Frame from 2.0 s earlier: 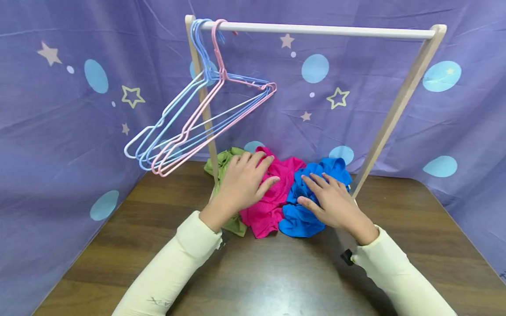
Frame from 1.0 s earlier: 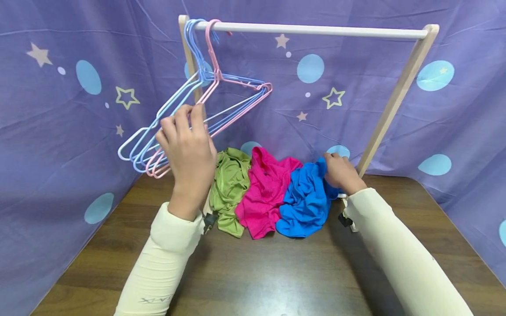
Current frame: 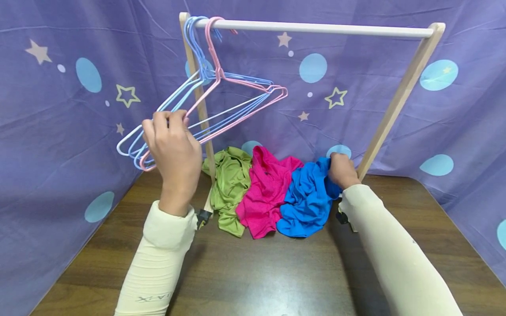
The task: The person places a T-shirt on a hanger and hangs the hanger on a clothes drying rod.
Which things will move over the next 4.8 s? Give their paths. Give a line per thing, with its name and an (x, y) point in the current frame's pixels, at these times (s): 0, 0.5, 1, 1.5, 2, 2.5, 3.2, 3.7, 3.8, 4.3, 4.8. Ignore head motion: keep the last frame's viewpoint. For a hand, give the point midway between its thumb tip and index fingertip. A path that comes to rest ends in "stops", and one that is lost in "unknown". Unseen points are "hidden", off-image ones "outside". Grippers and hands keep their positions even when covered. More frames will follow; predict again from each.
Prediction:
pink wire hanger: (219, 104) (221, 101) (226, 93) (269, 117) (282, 135) (280, 142) (289, 145) (288, 147) (284, 142) stops
blue T-shirt: (308, 198) (309, 198) (309, 197) (307, 197) (312, 193) (313, 190) (313, 189) (312, 187) (312, 187) (311, 186) (308, 186)
left hand: (179, 113) (179, 110) (184, 106) (217, 128) (232, 142) (231, 148) (244, 157) (246, 161) (246, 161) (243, 157) (244, 157)
right hand: (327, 166) (327, 159) (325, 159) (324, 153) (328, 142) (332, 135) (329, 128) (326, 129) (324, 129) (318, 124) (314, 125)

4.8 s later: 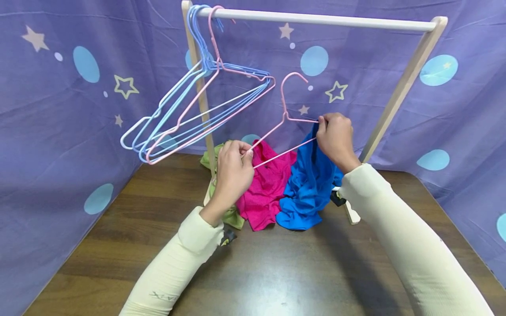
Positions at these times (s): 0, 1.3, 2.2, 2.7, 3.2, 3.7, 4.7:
pink wire hanger: (285, 135) (285, 137) (286, 137) (289, 138) (292, 138) (296, 137) (298, 137)
left hand: (245, 150) (245, 152) (246, 153) (247, 153) (250, 153) (263, 151) (300, 200)
right hand: (315, 119) (304, 123) (297, 122) (288, 123) (286, 123) (290, 120) (292, 121)

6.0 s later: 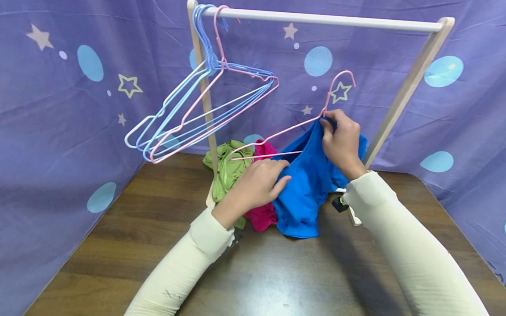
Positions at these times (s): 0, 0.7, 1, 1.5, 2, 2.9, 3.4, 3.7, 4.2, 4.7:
pink wire hanger: (320, 133) (329, 132) (333, 133) (333, 135) (327, 143) (327, 139) (326, 138) (327, 137) (317, 141) (328, 138)
blue T-shirt: (310, 179) (301, 175) (300, 174) (293, 174) (291, 177) (291, 174) (290, 173) (291, 173) (292, 178) (296, 174)
left hand: (284, 172) (265, 165) (261, 163) (251, 157) (253, 159) (243, 148) (240, 146) (241, 149) (251, 157) (251, 151)
right hand: (317, 117) (329, 116) (333, 118) (335, 121) (326, 128) (324, 124) (325, 122) (324, 121) (312, 125) (326, 122)

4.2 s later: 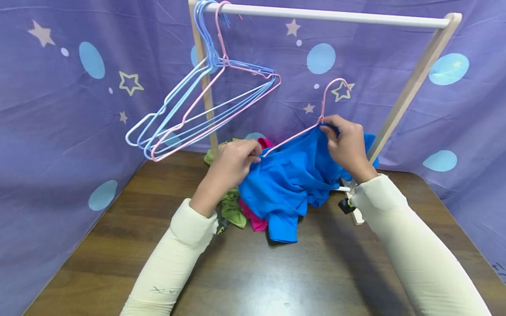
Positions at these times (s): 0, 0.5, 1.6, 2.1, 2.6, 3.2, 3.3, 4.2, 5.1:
pink wire hanger: (319, 140) (330, 137) (328, 136) (323, 139) (318, 141) (324, 133) (327, 131) (323, 133) (303, 141)
blue T-shirt: (294, 176) (298, 173) (298, 172) (297, 173) (297, 174) (294, 167) (292, 164) (288, 163) (288, 170)
left hand: (253, 155) (252, 150) (248, 144) (255, 149) (260, 149) (256, 138) (250, 132) (236, 130) (251, 142)
right hand: (315, 124) (329, 120) (328, 118) (319, 121) (313, 123) (321, 115) (326, 112) (320, 115) (300, 123)

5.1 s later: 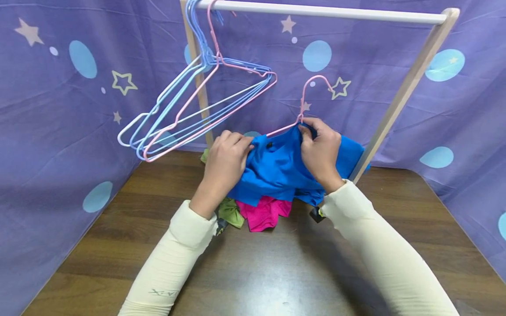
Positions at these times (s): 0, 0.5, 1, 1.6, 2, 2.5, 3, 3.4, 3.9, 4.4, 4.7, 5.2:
pink wire hanger: (299, 140) (286, 145) (284, 144) (284, 144) (282, 142) (280, 140) (279, 138) (279, 139) (284, 141) (293, 148) (302, 144) (304, 143)
left hand: (247, 141) (244, 144) (241, 144) (241, 144) (239, 143) (238, 143) (236, 142) (237, 142) (240, 144) (247, 147) (232, 152) (217, 159)
right hand: (296, 121) (282, 127) (291, 130) (305, 136) (311, 136) (325, 134) (327, 133) (334, 135) (319, 129) (304, 137) (314, 133) (317, 132)

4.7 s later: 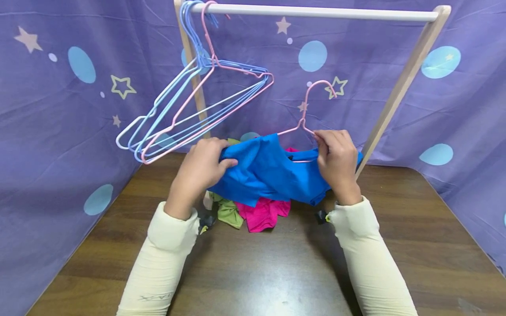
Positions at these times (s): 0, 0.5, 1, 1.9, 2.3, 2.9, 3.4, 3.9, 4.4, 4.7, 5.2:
pink wire hanger: (299, 143) (301, 142) (300, 143) (297, 143) (298, 142) (278, 151) (271, 139) (270, 140) (271, 142) stops
left hand: (230, 153) (215, 160) (202, 176) (232, 158) (232, 156) (239, 156) (232, 146) (231, 145) (231, 147) stops
right hand: (310, 132) (313, 132) (313, 131) (309, 132) (309, 132) (292, 137) (319, 128) (330, 129) (332, 130) (327, 128) (294, 134)

